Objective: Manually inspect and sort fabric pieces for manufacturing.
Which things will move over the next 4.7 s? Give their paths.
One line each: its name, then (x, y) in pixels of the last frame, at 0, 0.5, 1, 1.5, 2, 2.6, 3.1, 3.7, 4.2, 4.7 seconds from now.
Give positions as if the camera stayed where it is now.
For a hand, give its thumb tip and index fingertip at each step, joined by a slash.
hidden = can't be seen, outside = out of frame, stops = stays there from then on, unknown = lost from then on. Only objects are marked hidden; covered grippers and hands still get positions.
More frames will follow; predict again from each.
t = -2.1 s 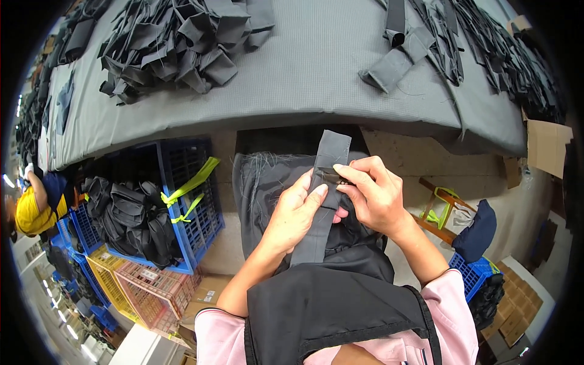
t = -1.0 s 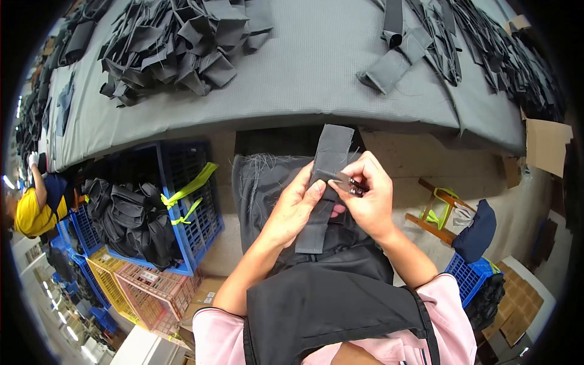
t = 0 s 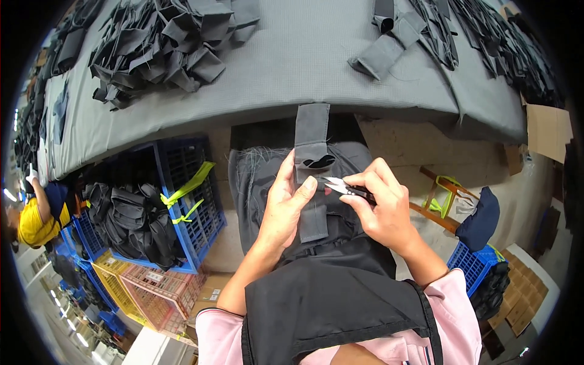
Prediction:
grey fabric strap with loops: (312, 172) (311, 176) (317, 189) (320, 196) (322, 190) (320, 184) (312, 182) (311, 181) (310, 181) (317, 179)
thread snips with orange loop: (349, 189) (350, 185) (336, 189) (332, 198) (338, 194) (336, 169) (359, 173) (349, 167) (347, 165) (341, 128)
left hand: (317, 177)/(306, 144) (314, 176)/(313, 157) (320, 194)/(321, 173) (324, 206)/(327, 180) (323, 200)/(324, 172) (322, 198)/(319, 161) (315, 193)/(312, 156) (314, 190)/(312, 158) (310, 189)/(311, 159) (298, 187)/(314, 166)
right hand: (347, 196)/(354, 182) (344, 190)/(350, 180) (340, 197)/(336, 181) (344, 203)/(332, 187) (345, 201)/(338, 185) (353, 177)/(338, 159) (358, 179)/(360, 162) (353, 175)/(352, 158) (350, 172)/(349, 157) (340, 143)/(343, 126)

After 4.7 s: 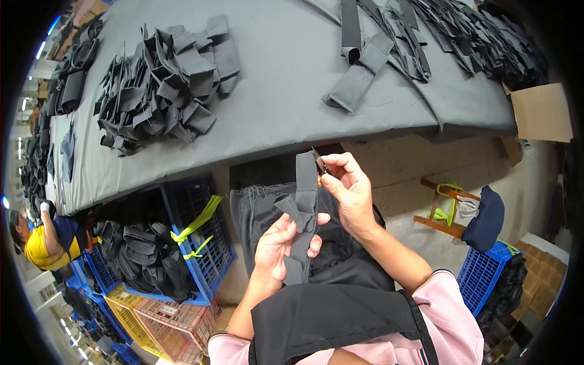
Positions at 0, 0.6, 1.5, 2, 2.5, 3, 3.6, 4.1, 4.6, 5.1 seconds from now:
grey fabric strap with loops: (304, 212) (300, 213) (275, 191) (274, 188) (272, 185) (270, 185) (268, 185) stops
thread snips with orange loop: (320, 163) (315, 173) (328, 226) (320, 237) (320, 237) (309, 242) (310, 241) (308, 242) (315, 232) (302, 255)
left hand: (288, 220)/(301, 200) (292, 214)/(304, 193) (270, 190)/(276, 175) (270, 183)/(275, 172) (268, 182)/(274, 169) (267, 181)/(268, 168) (264, 181)/(266, 169) (265, 180)/(267, 169) (264, 181)/(269, 167) (262, 175)/(264, 164)
right hand: (321, 178)/(322, 162) (320, 176)/(319, 162) (332, 229)/(327, 218) (328, 241)/(322, 229) (329, 241)/(321, 230) (314, 247)/(309, 235) (316, 247)/(311, 235) (315, 246)/(309, 236) (321, 238)/(315, 226) (310, 244)/(304, 241)

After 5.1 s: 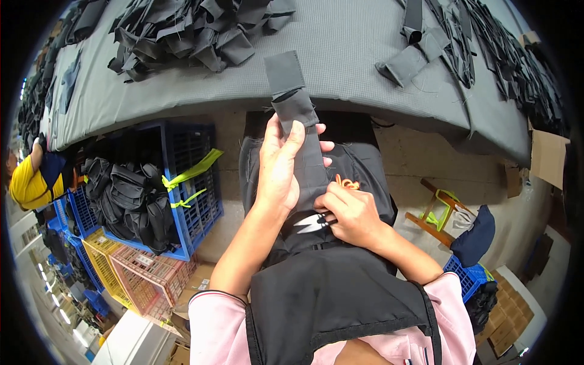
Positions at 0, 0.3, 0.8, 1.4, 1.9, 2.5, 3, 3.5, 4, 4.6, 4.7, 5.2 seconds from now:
grey fabric strap with loops: (302, 130) (300, 132) (309, 136) (314, 136) (318, 131) (313, 136) (309, 134) (306, 135) (306, 134) (319, 145) stops
thread snips with orange loop: (317, 222) (357, 188) (339, 183) (329, 191) (365, 181) (329, 188) (333, 223) (350, 176) (364, 181) (364, 176) (360, 177) (366, 167)
left hand: (300, 122)/(299, 112) (300, 123)/(297, 111) (310, 130)/(310, 118) (316, 134)/(310, 115) (319, 135)/(311, 116) (310, 138)/(316, 127) (309, 137)/(304, 115) (308, 140)/(298, 117) (301, 132)/(304, 118) (315, 141)/(317, 129) (319, 143)/(318, 127) (324, 153)/(307, 124)
right hand: (327, 212)/(324, 206) (346, 197)/(352, 176) (347, 191)/(348, 177) (345, 190)/(332, 178) (352, 185)/(360, 173) (337, 197)/(337, 184) (333, 215)/(322, 207) (335, 180)/(340, 186) (346, 180)/(353, 176) (356, 174)/(354, 156) (353, 173)/(350, 155) (360, 173)/(368, 158)

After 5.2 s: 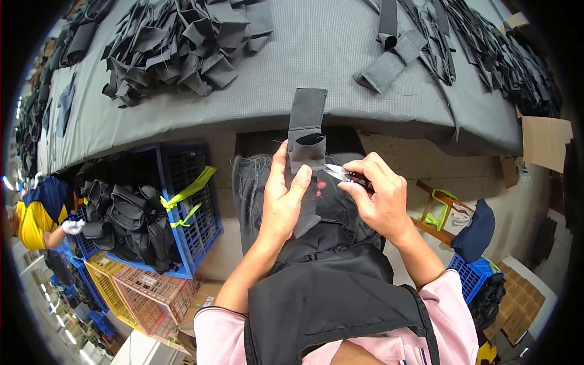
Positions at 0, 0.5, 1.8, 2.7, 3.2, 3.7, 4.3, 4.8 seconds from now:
grey fabric strap with loops: (307, 161) (306, 162) (325, 202) (312, 197) (312, 198) (313, 196) (317, 180) (312, 182)
thread snips with orange loop: (349, 176) (362, 171) (329, 139) (351, 183) (339, 183) (346, 165) (359, 176) (336, 172)
left hand: (308, 167)/(291, 140) (308, 166)/(298, 143) (328, 205)/(314, 197) (314, 189)/(296, 191) (317, 192)/(306, 190) (309, 169)/(307, 180) (289, 161)/(295, 147) (319, 189)/(318, 179)
right hand: (344, 183)/(351, 168) (349, 178)/(355, 163) (317, 152)/(313, 156) (345, 190)/(351, 178) (341, 192)/(342, 174) (341, 179)/(344, 164) (334, 188)/(339, 188) (318, 181)/(324, 187)

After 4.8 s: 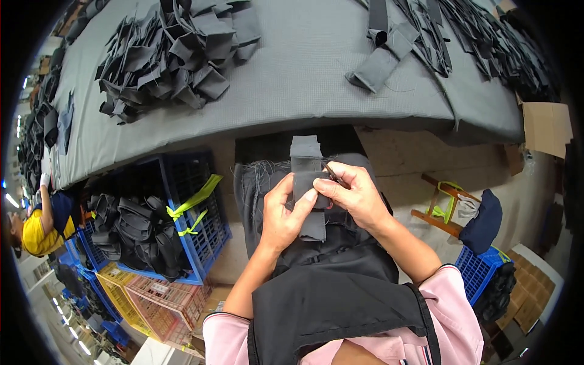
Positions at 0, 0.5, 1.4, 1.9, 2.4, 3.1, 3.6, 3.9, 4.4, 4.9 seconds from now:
grey fabric strap with loops: (309, 187) (310, 185) (310, 184) (308, 183) (309, 194) (308, 192) (312, 197) stops
thread snips with orange loop: (333, 175) (341, 182) (327, 184) (347, 179) (338, 201) (356, 200) (346, 199) (349, 200) (336, 200) (331, 205)
left hand: (317, 193)/(315, 183) (315, 189)/(311, 187) (318, 192)/(313, 187) (316, 189)/(311, 187) (310, 176)/(315, 188) (302, 173)/(307, 178) (305, 174)/(309, 182) stops
right hand: (315, 185)/(322, 191) (341, 188)/(347, 172) (331, 190)/(332, 174) (343, 186)/(347, 171) (337, 204)/(322, 182) (347, 204)/(351, 191) (343, 204)/(344, 192) (342, 204)/(344, 193) (339, 208)/(343, 196) (333, 210)/(339, 200)

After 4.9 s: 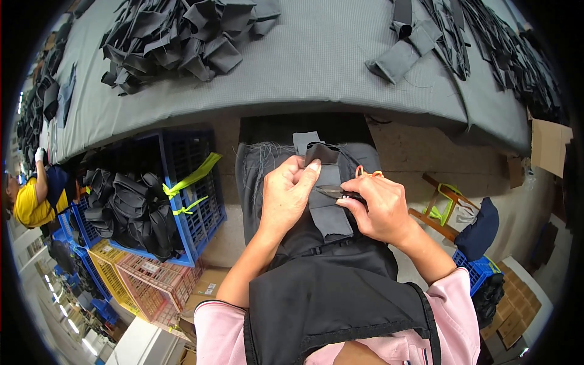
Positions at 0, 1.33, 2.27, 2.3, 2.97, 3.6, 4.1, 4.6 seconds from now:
grey fabric strap with loops: (324, 185) (316, 176) (301, 134) (288, 111) outside stops
thread snips with orange loop: (340, 194) (345, 187) (397, 128) (405, 128) (414, 27) (356, 29) (357, 90) (341, 108)
dark grey folded fabric strap: (402, 16) (402, 16) (402, 16) (402, 16) (392, 12) (328, 11) (317, 69) (321, 92)
left hand: (316, 162)/(316, 174) (305, 153)/(314, 152) (280, 126)/(291, 117) (255, 101)/(268, 92) (130, 56)/(145, 2) (300, 22)/outside (322, 87)/(309, 55) (316, 124)/(312, 89)
right hand: (341, 200)/(350, 190) (335, 190)/(338, 187) (380, 136)/(366, 143) (384, 129)/(369, 135) (396, 14)/(412, 11) (341, 30)/outside (335, 96)/(333, 75) (332, 116)/(334, 79)

